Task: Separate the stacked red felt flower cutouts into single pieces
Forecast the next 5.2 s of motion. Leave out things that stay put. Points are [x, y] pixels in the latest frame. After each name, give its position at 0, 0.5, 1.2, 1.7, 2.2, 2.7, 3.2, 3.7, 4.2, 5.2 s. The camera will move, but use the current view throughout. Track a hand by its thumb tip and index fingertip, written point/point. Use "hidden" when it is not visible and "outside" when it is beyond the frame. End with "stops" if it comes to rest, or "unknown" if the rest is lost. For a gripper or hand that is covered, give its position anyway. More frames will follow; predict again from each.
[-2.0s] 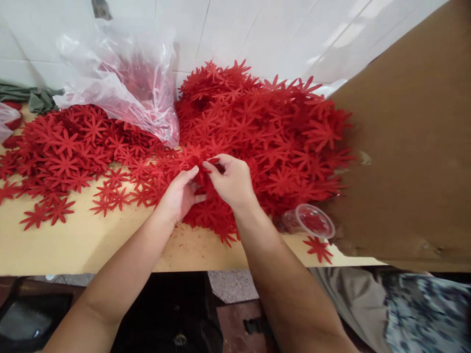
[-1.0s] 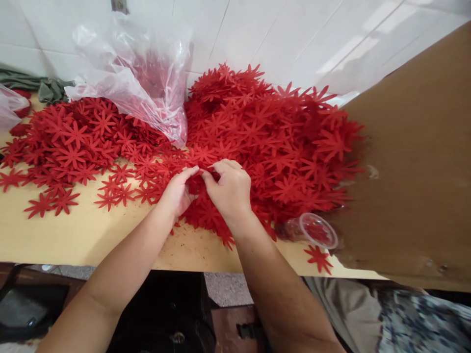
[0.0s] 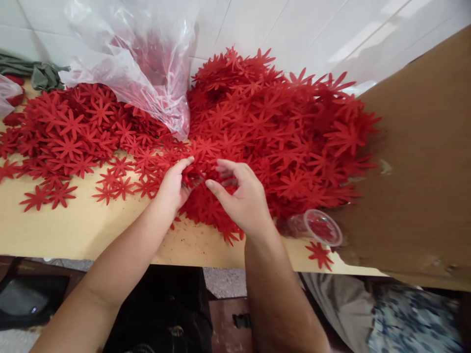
stack of red felt flower cutouts: [196, 174] [197, 170] [208, 172] [205, 171] [210, 168] [208, 170] [217, 171] [222, 167] [218, 164] [220, 175]
left hand: [193, 159]/[195, 159] [196, 165]/[206, 154] [204, 165]/[217, 155] [206, 168]/[204, 159] [210, 169]/[210, 160] [211, 169]/[211, 160] [216, 167]/[207, 172] [219, 168]/[212, 173] [215, 167]/[209, 171] [224, 176]/[218, 179]
right hand: [204, 182]/[211, 162] [218, 169]/[213, 163] [215, 163]/[221, 169] [212, 170]/[212, 167] [228, 159]/[225, 166] [239, 151]/[237, 175] [228, 168]/[226, 166] [232, 165]/[230, 159] [217, 175]/[225, 151] [241, 159]/[240, 167]

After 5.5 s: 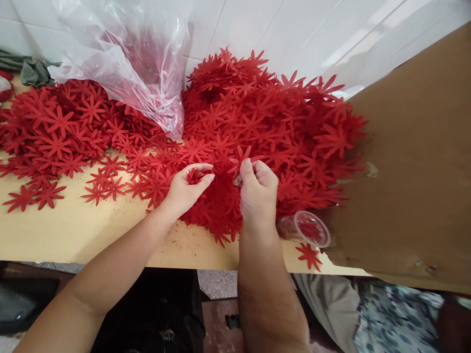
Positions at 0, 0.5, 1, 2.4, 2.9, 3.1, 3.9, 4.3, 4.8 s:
stack of red felt flower cutouts: [205, 176] [197, 179] [216, 170] [216, 176] [214, 177] [213, 175] [208, 178] [213, 181] [206, 179]
left hand: [213, 177]/[214, 170] [195, 166]/[206, 162] [213, 176]/[216, 179] [206, 172]/[205, 173] [211, 172]/[211, 168] [208, 170]/[209, 165] [207, 170]/[208, 165] [216, 176]/[217, 169] [209, 168]/[203, 172]
right hand: [246, 156]/[244, 179] [207, 175]/[219, 155] [229, 166]/[230, 166] [234, 159]/[237, 164] [235, 158]/[240, 155] [238, 162]/[242, 151] [231, 162]/[234, 167] [229, 162]/[228, 181] [241, 160]/[250, 154]

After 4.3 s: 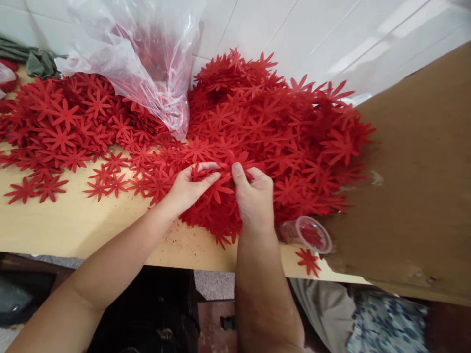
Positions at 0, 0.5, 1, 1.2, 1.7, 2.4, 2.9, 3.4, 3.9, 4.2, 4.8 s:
stack of red felt flower cutouts: [218, 181] [211, 179] [216, 178] [216, 180] [213, 181] [210, 171] [200, 176] [213, 169] [220, 176] [214, 172] [226, 167]
left hand: [221, 176]/[222, 169] [214, 168]/[207, 172] [223, 174]/[213, 177] [228, 178]/[217, 179] [216, 172]/[210, 177] [210, 160]/[209, 169] [191, 149]/[216, 163] [211, 159]/[217, 175] [223, 175]/[220, 169] [208, 164]/[208, 170] [216, 173]/[213, 155]
right hand: [235, 162]/[232, 182] [247, 161]/[256, 155] [221, 167]/[223, 176] [233, 160]/[246, 187] [264, 154]/[266, 152] [239, 166]/[237, 181] [188, 188]/[192, 169] [216, 171]/[211, 172] [227, 166]/[223, 181] [223, 172]/[224, 182] [237, 168]/[245, 171]

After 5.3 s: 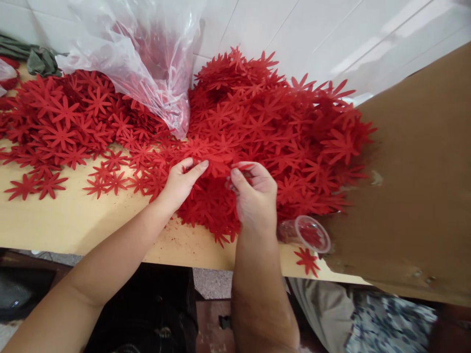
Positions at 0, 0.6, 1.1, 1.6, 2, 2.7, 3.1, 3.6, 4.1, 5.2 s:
stack of red felt flower cutouts: [216, 165] [211, 169] [225, 171] [218, 175] [221, 162] [212, 163] [200, 155] [207, 158] [198, 170] [221, 168]
left hand: [211, 162]/[203, 174] [215, 163]/[207, 175] [222, 174]/[219, 166] [206, 163]/[204, 170] [210, 165]/[209, 160] [202, 159]/[199, 162] [196, 156]/[192, 157] [201, 153]/[198, 156] [191, 146]/[212, 152] [214, 175]/[213, 173]
right hand: [231, 168]/[236, 169] [216, 171]/[215, 162] [232, 162]/[229, 169] [245, 154]/[245, 159] [233, 159]/[244, 160] [232, 156]/[242, 162] [250, 151]/[261, 142] [217, 169]/[222, 152] [208, 175]/[209, 170] [226, 163]/[224, 171]

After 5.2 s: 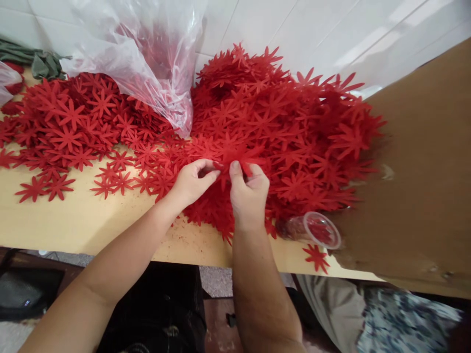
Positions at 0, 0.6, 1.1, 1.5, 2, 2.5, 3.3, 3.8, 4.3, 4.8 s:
stack of red felt flower cutouts: [228, 166] [223, 168] [221, 165] [214, 165] [217, 167] [224, 158] [220, 167] [213, 166] hidden hidden
left hand: [220, 173]/[220, 171] [215, 170]/[211, 165] [215, 166]/[212, 165] [214, 167]/[209, 164] [213, 161]/[207, 157] [210, 165]/[210, 151] [212, 161]/[212, 167] [201, 153]/[201, 154] [217, 164]/[214, 144] [203, 155]/[203, 161]
right hand: [233, 161]/[231, 169] [251, 156]/[245, 169] [266, 153]/[250, 171] [221, 168]/[222, 162] [223, 160]/[220, 167] [256, 151]/[244, 172] [224, 166]/[225, 176] [221, 173]/[225, 175] [242, 160]/[237, 181] [232, 168]/[233, 182]

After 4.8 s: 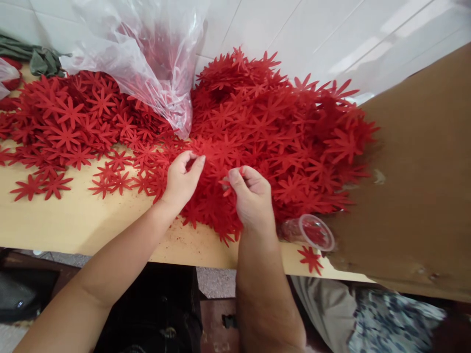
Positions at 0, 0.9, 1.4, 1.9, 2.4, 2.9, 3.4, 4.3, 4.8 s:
large handful of red felt flowers: hidden [209, 168] [245, 140] [222, 50] [206, 78] [212, 80] [212, 80] [212, 80] hidden
small handful of red felt flowers: hidden hidden hidden hidden hidden [216, 198] [205, 173] [207, 171] [201, 67]
left hand: [203, 156]/[202, 162] [215, 184]/[205, 161] [216, 193]/[203, 160] [215, 188]/[206, 169] [213, 187]/[208, 171] [213, 184]/[200, 155] [214, 179]/[210, 166] [208, 176]/[205, 174] [198, 171]/[198, 161]
right hand: [231, 170]/[231, 184] [201, 185]/[206, 171] [248, 144]/[242, 140] [219, 80]/[235, 54] [195, 99]/[209, 69] [214, 213]/[240, 177] [206, 176]/[203, 161] [202, 175]/[197, 172] [206, 75]/[209, 63]

